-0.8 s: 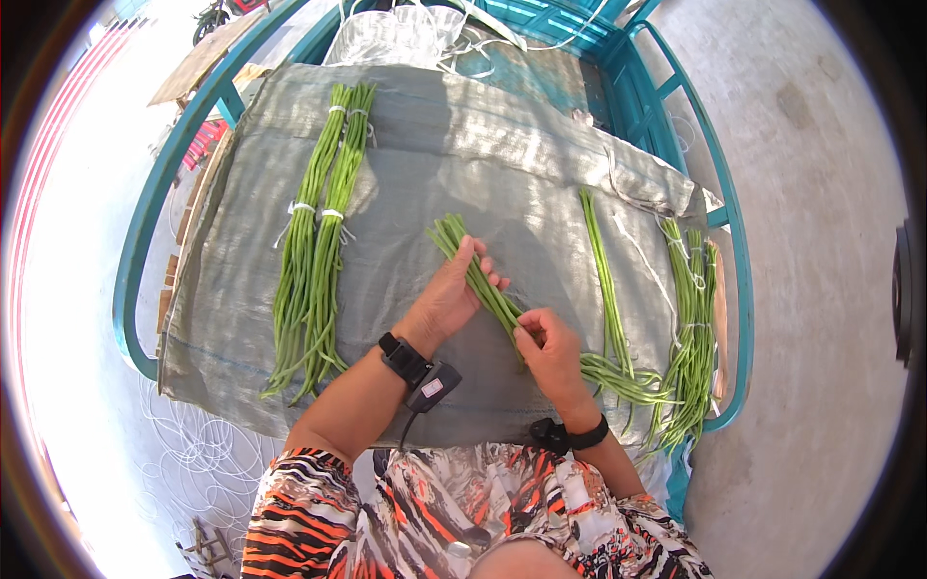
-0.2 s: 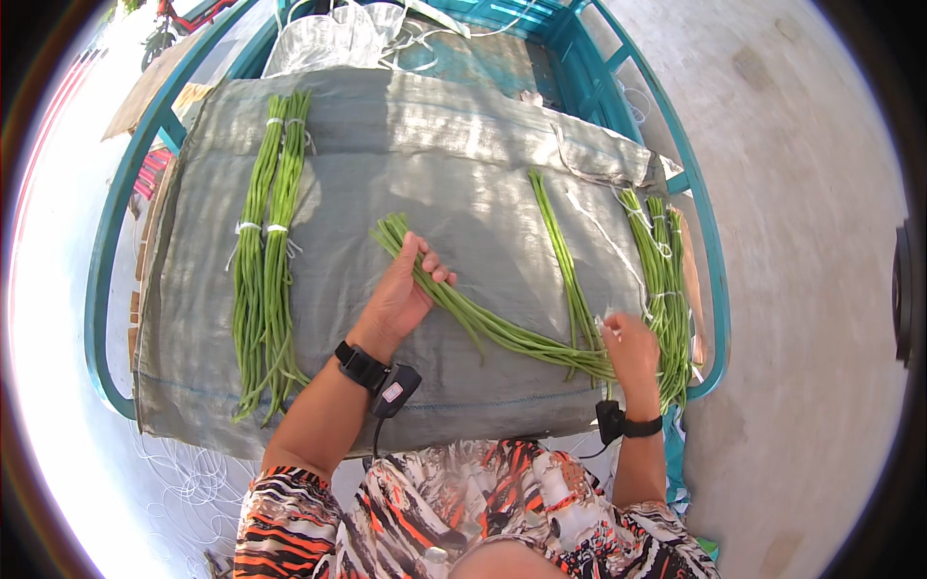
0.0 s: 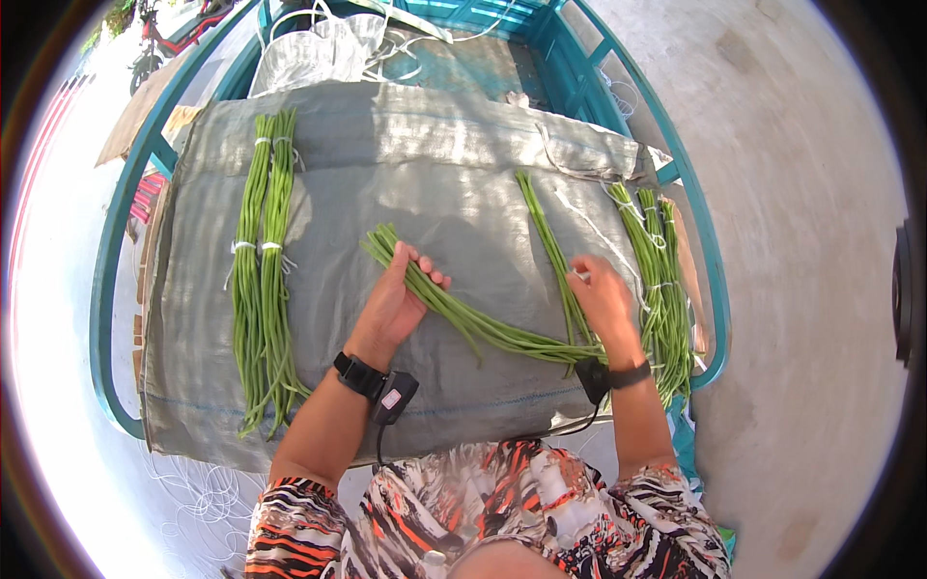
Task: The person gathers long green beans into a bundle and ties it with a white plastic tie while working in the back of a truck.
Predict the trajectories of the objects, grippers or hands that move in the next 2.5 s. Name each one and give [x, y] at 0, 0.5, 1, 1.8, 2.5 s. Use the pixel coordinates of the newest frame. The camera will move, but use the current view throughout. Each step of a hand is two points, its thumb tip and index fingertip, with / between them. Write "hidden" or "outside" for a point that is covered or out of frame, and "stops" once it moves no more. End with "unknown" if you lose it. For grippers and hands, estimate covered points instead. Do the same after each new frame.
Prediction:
single long green bean: [559, 263] [570, 253] [578, 246] hidden hidden
right hand: [573, 276]/[579, 268] [565, 240]/[567, 240] [580, 234]/[578, 236] [461, 315]/[465, 309] [461, 316]/[468, 308]

